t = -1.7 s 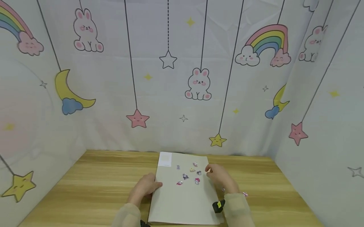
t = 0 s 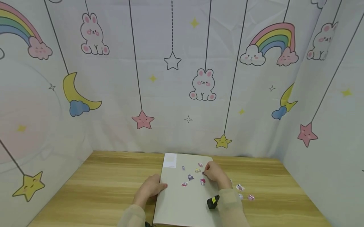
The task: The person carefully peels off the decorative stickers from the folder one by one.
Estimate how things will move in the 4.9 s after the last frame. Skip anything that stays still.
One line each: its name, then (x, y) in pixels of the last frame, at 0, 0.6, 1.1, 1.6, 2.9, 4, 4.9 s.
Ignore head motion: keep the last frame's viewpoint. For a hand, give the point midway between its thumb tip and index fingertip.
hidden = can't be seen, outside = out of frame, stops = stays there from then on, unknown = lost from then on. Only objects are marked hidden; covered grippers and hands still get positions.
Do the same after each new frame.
dark purple cartoon sticker: (204, 173) (212, 166) (224, 169) (228, 176) stops
right hand: (203, 170) (211, 164) (222, 167) (225, 173) (224, 172) (202, 179) (201, 180)

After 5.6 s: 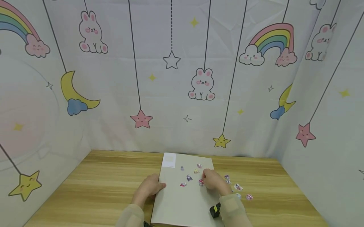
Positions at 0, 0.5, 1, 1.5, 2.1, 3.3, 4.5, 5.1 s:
round pink and white sticker: (201, 182) (202, 182) (204, 179) (224, 173) (238, 178) stops
right hand: (200, 178) (200, 178) (204, 174) (223, 171) (239, 177) (242, 175) (200, 171) (183, 181)

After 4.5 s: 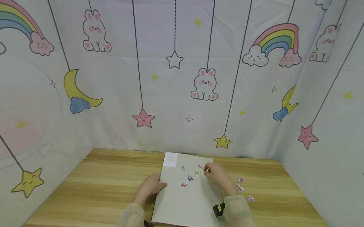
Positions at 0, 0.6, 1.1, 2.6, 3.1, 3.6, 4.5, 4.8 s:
elongated magenta and white sticker: (184, 184) (184, 184) (184, 184) (184, 184) (191, 177) (203, 168) (251, 170) (254, 176)
right hand: (201, 172) (184, 181) (184, 182) (185, 181) (191, 174) (203, 168) (250, 171) (253, 177)

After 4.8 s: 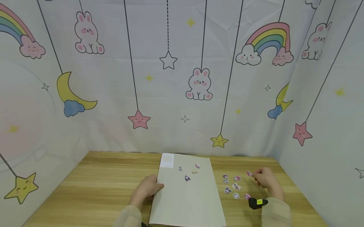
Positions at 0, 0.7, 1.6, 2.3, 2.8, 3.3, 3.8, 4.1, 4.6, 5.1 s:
elongated magenta and white sticker: (250, 174) (245, 185) (246, 186) hidden hidden (246, 186) stops
right hand: (249, 175) (246, 186) (245, 180) (221, 168) (198, 160) (195, 163) (196, 164) (196, 163) (197, 161) (201, 161)

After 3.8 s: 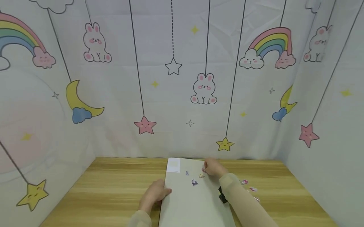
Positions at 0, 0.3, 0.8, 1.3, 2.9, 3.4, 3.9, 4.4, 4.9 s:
small pale pink sticker: (204, 169) (204, 169) (205, 168) (208, 167) (255, 179) stops
right hand: (203, 168) (202, 167) (203, 165) (207, 165) (252, 177) (253, 176) (249, 172) (223, 161) (204, 165)

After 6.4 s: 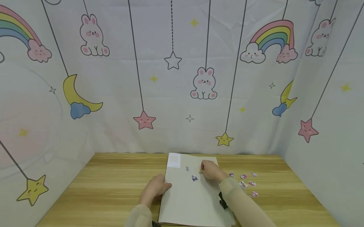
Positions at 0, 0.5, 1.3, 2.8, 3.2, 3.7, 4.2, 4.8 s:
yellow cartoon sticker: (201, 171) (201, 171) (223, 167) (262, 185) stops
right hand: (199, 169) (199, 168) (220, 162) (257, 184) (261, 182) (260, 178) (230, 168) (198, 169)

